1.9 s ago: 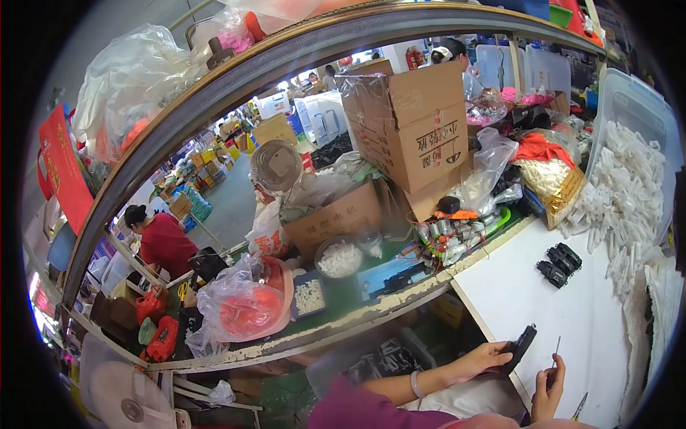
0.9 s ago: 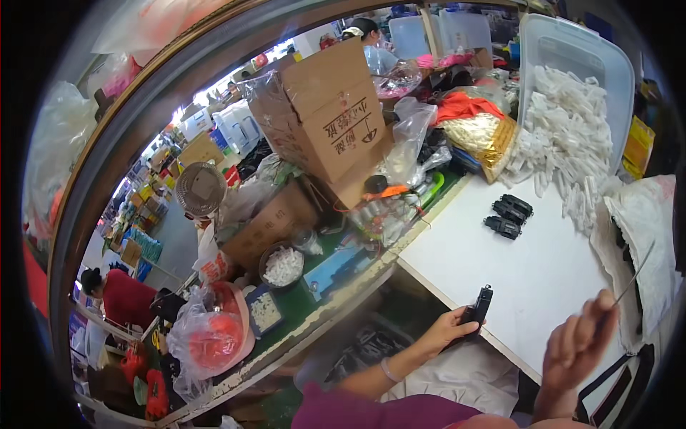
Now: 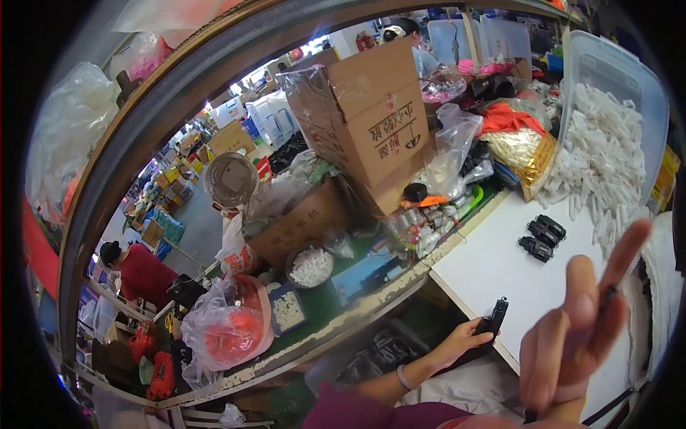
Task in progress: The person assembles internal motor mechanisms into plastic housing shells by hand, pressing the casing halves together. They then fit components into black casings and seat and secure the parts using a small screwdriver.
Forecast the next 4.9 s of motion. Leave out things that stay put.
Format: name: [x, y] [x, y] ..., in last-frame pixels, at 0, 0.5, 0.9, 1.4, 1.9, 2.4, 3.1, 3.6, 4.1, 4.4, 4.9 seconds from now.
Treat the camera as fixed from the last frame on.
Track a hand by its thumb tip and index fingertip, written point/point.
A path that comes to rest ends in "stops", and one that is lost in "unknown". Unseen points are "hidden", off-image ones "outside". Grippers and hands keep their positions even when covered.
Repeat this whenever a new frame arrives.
black plastic motor casing: [494, 321] [510, 288] [520, 294] [525, 304] [514, 308] [527, 291] [543, 317] [539, 315] [535, 318] [533, 321] [542, 342]
small screwdriver: [603, 302] [545, 337] [559, 343] [559, 352] [549, 356] [565, 311] [581, 326] [576, 326] [569, 330] [568, 337] [572, 367]
left hand: [492, 332]/[498, 326] [513, 302]/[503, 280] [522, 308]/[513, 284] [524, 317]/[521, 290] [515, 320]/[513, 293] [522, 312]/[526, 278] [538, 329]/[546, 305] [535, 328]/[541, 306] [530, 330]/[537, 309] [530, 331]/[535, 311] [538, 353]/[544, 331]
right hand: [619, 297]/[626, 209] [535, 339]/[541, 328] [545, 344]/[547, 338] [552, 347]/[555, 341] [541, 356]/[549, 347] [565, 318]/[562, 308] [579, 329]/[578, 320] [574, 329]/[571, 321] [567, 336]/[566, 326] [567, 345]/[567, 335] [569, 375]/[573, 363]

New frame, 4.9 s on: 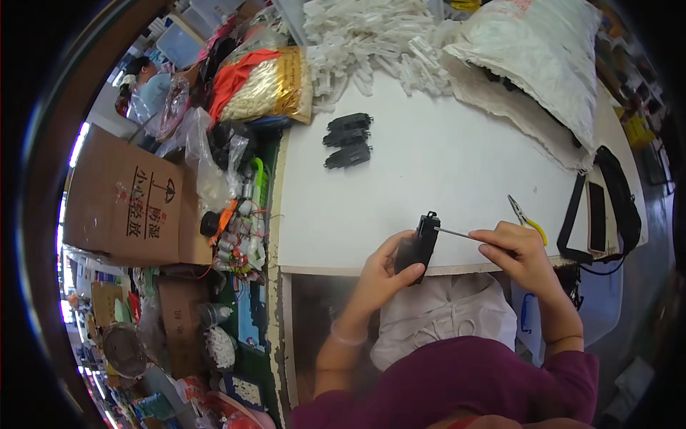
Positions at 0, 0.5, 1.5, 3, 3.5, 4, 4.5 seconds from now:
black plastic motor casing: [420, 247] [437, 257] [373, 259] [401, 243] [396, 250] [388, 239] [428, 248]
small screwdriver: [479, 239] [481, 231] [456, 248] [458, 259] [445, 272] [468, 237] [451, 221]
left hand: [424, 264]/[415, 231] [440, 277]/[437, 239] [379, 271]/[373, 243] [408, 259]/[398, 227] [406, 266]/[392, 233] [398, 255]/[383, 224] [439, 290]/[385, 236]
right hand: [485, 249]/[477, 235] [484, 247]/[473, 238] [454, 263]/[444, 240] [465, 266]/[449, 259] [466, 276]/[443, 272] [463, 245]/[458, 238] [453, 229]/[441, 215]

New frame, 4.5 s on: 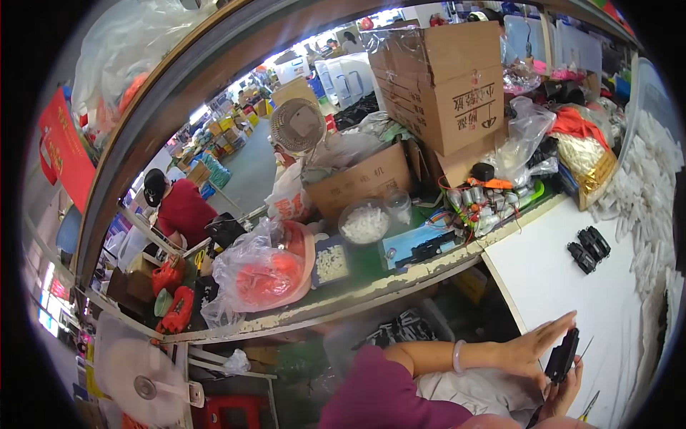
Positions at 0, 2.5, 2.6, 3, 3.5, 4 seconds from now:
black plastic motor casing: [562, 356] [514, 343] [518, 347] [544, 348] [546, 359] [548, 358]
small screwdriver: [577, 361] hidden hidden [552, 398] [558, 401] [559, 395]
left hand: [544, 382]/[572, 318] [515, 353]/[529, 328] [517, 356]/[533, 331] [537, 360]/[557, 337] [535, 370]/[561, 351] [537, 373]/[560, 352]

